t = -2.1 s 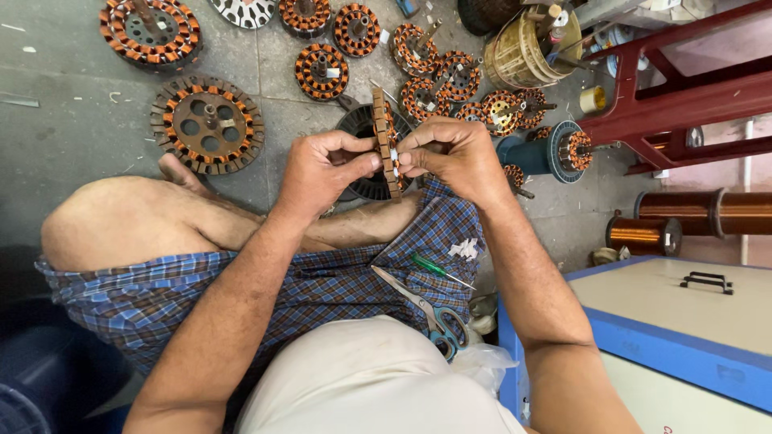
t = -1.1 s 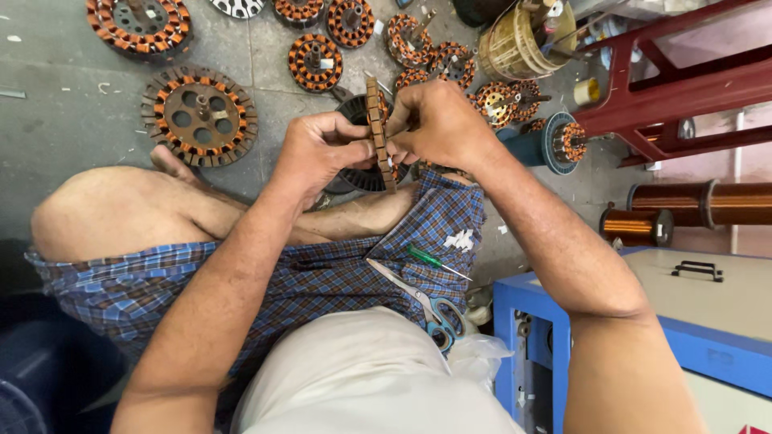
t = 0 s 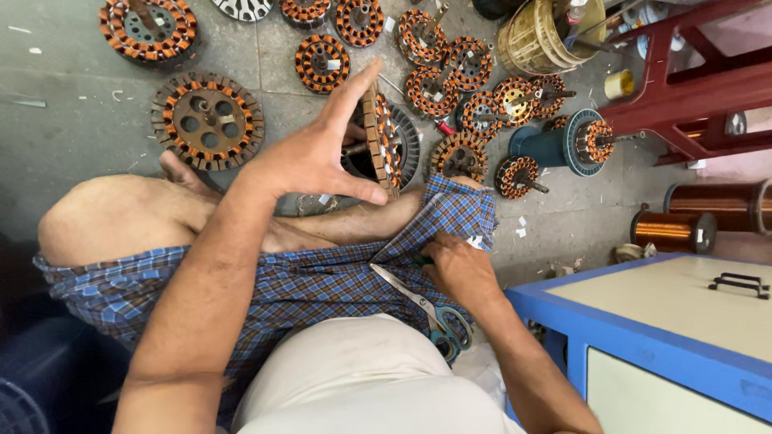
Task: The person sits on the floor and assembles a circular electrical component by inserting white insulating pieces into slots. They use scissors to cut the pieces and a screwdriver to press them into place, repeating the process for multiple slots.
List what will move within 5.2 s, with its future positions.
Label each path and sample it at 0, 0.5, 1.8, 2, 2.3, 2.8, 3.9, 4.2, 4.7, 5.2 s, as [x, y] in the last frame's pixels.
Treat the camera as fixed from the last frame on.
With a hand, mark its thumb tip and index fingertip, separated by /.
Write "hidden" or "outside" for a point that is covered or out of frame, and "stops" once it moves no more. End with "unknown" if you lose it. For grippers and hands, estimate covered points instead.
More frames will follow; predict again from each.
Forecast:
copper-wound fan stator with shaft: [381, 139] [371, 128] [371, 130] [372, 130] [370, 130] [370, 124] [370, 123] [368, 123] [368, 124] [374, 110]
green-handled screwdriver: [425, 258] [450, 202] [435, 171] [436, 179] [435, 153] [443, 155] [432, 122] [428, 125] [415, 130] [393, 272]
left hand: [383, 199]/[373, 60] [381, 192]/[365, 67] [361, 154]/[370, 108] [360, 155]/[371, 110] [361, 155]/[371, 111] [376, 180]/[349, 124] [379, 184]/[365, 141] [378, 185]/[363, 142] [378, 183]/[363, 140] [366, 146]/[344, 104]
right hand: [426, 270]/[427, 253] [435, 216]/[443, 189] [400, 164]/[435, 158] [398, 169]/[432, 167] [398, 155]/[432, 146] [405, 154]/[439, 142] [397, 134]/[429, 117] [391, 137]/[425, 119] [384, 140]/[412, 125] [407, 299]/[398, 277]

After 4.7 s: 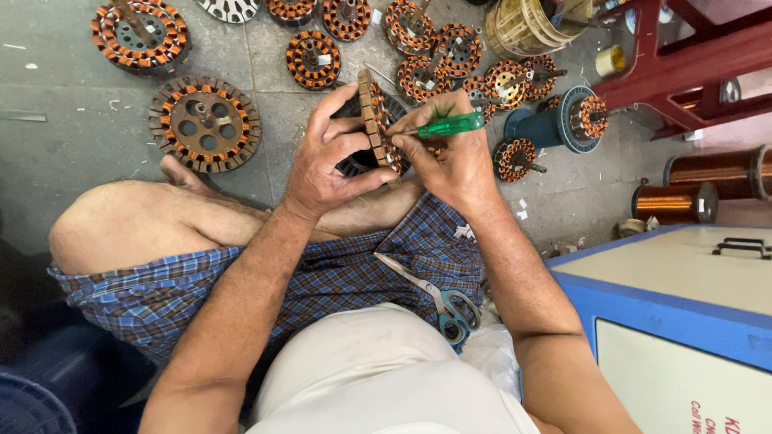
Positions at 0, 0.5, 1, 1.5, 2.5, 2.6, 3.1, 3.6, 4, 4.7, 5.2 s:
copper-wound fan stator with shaft: [379, 122] [402, 108] [421, 104] [404, 102] stops
green-handled screwdriver: [434, 128] [412, 268] [408, 247] stops
blue-handled scissors: [432, 289] [432, 289] [432, 289] [432, 289] [432, 289] [432, 289] [431, 278] [496, 263] [418, 248] [419, 249] [442, 258]
small white insulating piece: hidden hidden [460, 219] [457, 243] [431, 252] [432, 235] [414, 196] [412, 169] [412, 170] [412, 174] [397, 172]
left hand: [395, 180]/[377, 139] [383, 146]/[356, 105] [374, 124]/[351, 93] [422, 219]/[414, 213] [427, 251]/[427, 238] [429, 245]/[429, 228] [414, 207]/[416, 186] [407, 179]/[405, 164] [408, 178]/[407, 164] [410, 180]/[408, 169] [396, 180]/[394, 165]
right hand: [399, 137]/[426, 120] [431, 290]/[419, 269] [459, 231]/[462, 214] [463, 246]/[467, 240] [438, 243]/[441, 241] [438, 241]/[442, 237] [456, 321]/[447, 287] [493, 320]/[486, 254] [408, 304]/[414, 233] [399, 300]/[415, 229] [452, 299]/[443, 250]

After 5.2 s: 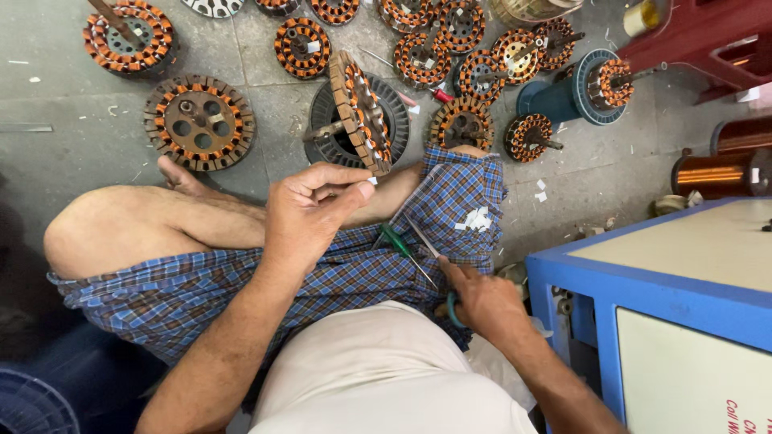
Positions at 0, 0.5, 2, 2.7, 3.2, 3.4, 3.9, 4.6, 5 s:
copper-wound fan stator with shaft: [359, 113] [359, 113] [336, 134] [335, 133] [332, 130] stops
blue-handled scissors: [442, 262] [437, 277] stops
small white insulating piece: [372, 181] [385, 189] [360, 145] hidden hidden hidden [354, 141] [348, 141] [349, 147]
left hand: [370, 189]/[368, 174] [381, 195]/[381, 176] [348, 158]/[328, 88] [344, 150]/[328, 90] [345, 148]/[328, 89] [344, 148]/[328, 89] [336, 147]/[326, 123] [335, 150]/[331, 140] [335, 150]/[333, 141]
right hand: [454, 305]/[443, 253] [392, 200]/[385, 179] [372, 158]/[366, 145] [369, 147]/[371, 136] [369, 148]/[368, 133] [370, 147]/[366, 133] [367, 142]/[358, 132] [360, 140]/[355, 135] [354, 138]/[350, 138]

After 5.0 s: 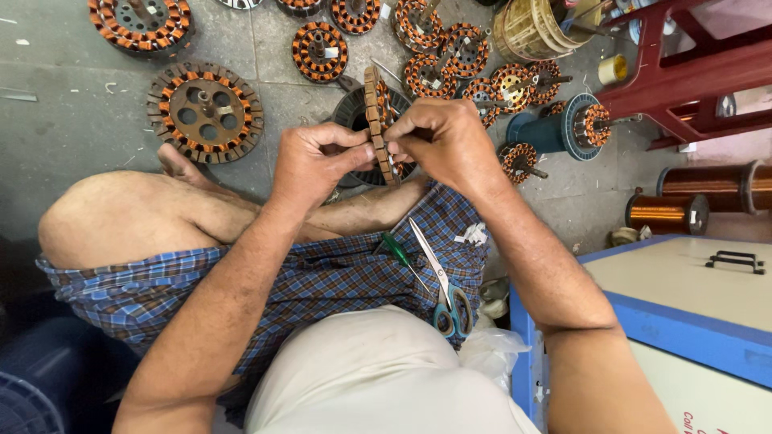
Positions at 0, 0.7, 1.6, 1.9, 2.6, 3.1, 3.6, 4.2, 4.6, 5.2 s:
copper-wound fan stator with shaft: [382, 125] [380, 127] [412, 125] [414, 128] [407, 129] [398, 121] [405, 123] [409, 127] stops
green-handled screwdriver: [404, 258] [404, 258] [404, 258] [404, 258] [404, 258] [404, 258] [408, 251] [423, 251] [476, 171] [470, 190]
left hand: [370, 149]/[369, 139] [367, 144]/[364, 137] [401, 149]/[417, 129] [401, 150]/[416, 131] [386, 129]/[391, 126] [380, 144]/[376, 134] [390, 152]/[375, 102] [390, 153]/[396, 76] [394, 157]/[398, 78] [390, 158]/[399, 87]
right hand: [394, 139]/[392, 138] [392, 137]/[395, 119] [439, 145]/[439, 117] [439, 145]/[437, 118] [423, 156]/[423, 128] [409, 157]/[408, 135] [407, 275]/[414, 262] [427, 266]/[424, 252] [440, 168]/[467, 157] [430, 172]/[452, 174]

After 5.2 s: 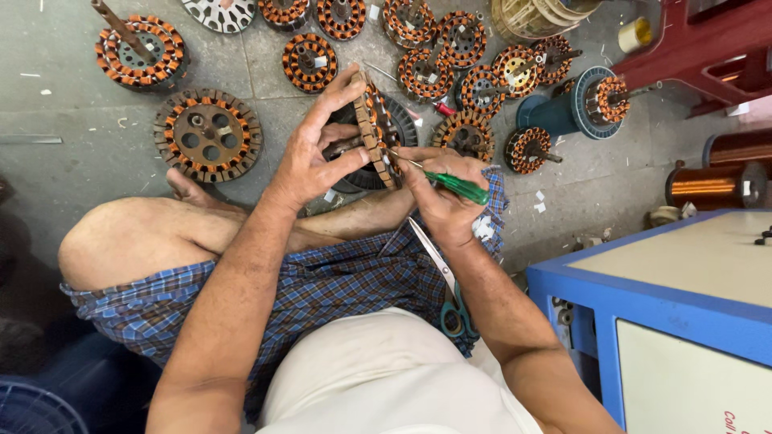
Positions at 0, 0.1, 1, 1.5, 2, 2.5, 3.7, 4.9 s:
copper-wound fan stator with shaft: [378, 128] [375, 126] [378, 129] [377, 128] [375, 126] [374, 124] [430, 97] [426, 90]
green-handled screwdriver: [444, 180] [439, 198] [449, 158] [439, 131] [423, 101] [455, 133] [419, 241] [419, 241]
left hand: [365, 157]/[361, 87] [365, 159]/[359, 87] [366, 155]/[356, 86] [391, 188]/[365, 136] [393, 186]/[373, 140] [392, 182]/[373, 137] [376, 141]/[341, 122] [438, 246]/[438, 240]
right hand: [404, 166]/[424, 166] [400, 169]/[418, 177] [412, 157]/[438, 152] [405, 137]/[434, 109] [395, 124]/[415, 89] [411, 160]/[430, 142] [465, 209]/[466, 199] [449, 248]/[452, 232]

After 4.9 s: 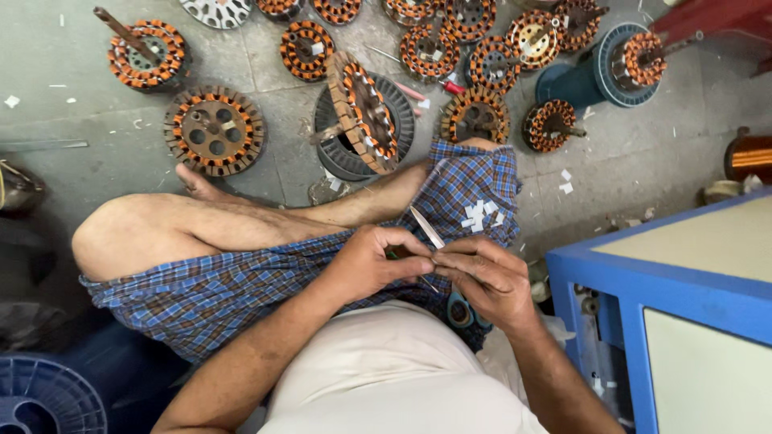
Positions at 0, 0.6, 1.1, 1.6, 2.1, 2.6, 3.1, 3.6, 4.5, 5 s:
copper-wound fan stator with shaft: [363, 112] [363, 112] [363, 112] [363, 112] [363, 112] [363, 112] [363, 112] [363, 112] [345, 145] [347, 146]
blue-handled scissors: [439, 247] [439, 247] [457, 267] [452, 265] [430, 261] [451, 265] [457, 282] stops
small white insulating piece: [433, 257] [434, 254] [419, 224] [414, 196] [414, 195] [407, 194] [411, 201] [407, 168] [383, 147] hidden
left hand: [429, 267]/[430, 259] [432, 266]/[432, 252] [416, 234]/[418, 223] [408, 202]/[408, 191] [409, 203]/[409, 190] [403, 200]/[404, 189] [403, 206]/[405, 198] [368, 160]/[369, 147] [368, 159]/[349, 89] [372, 158]/[354, 91]
right hand: [440, 269]/[440, 253] [443, 263]/[446, 255] [463, 312]/[463, 273] [446, 326]/[451, 254] [424, 316]/[434, 256] [436, 316]/[450, 250] [445, 266]/[441, 236] [415, 180]/[413, 163] [393, 161]/[390, 146] [391, 159]/[388, 146]

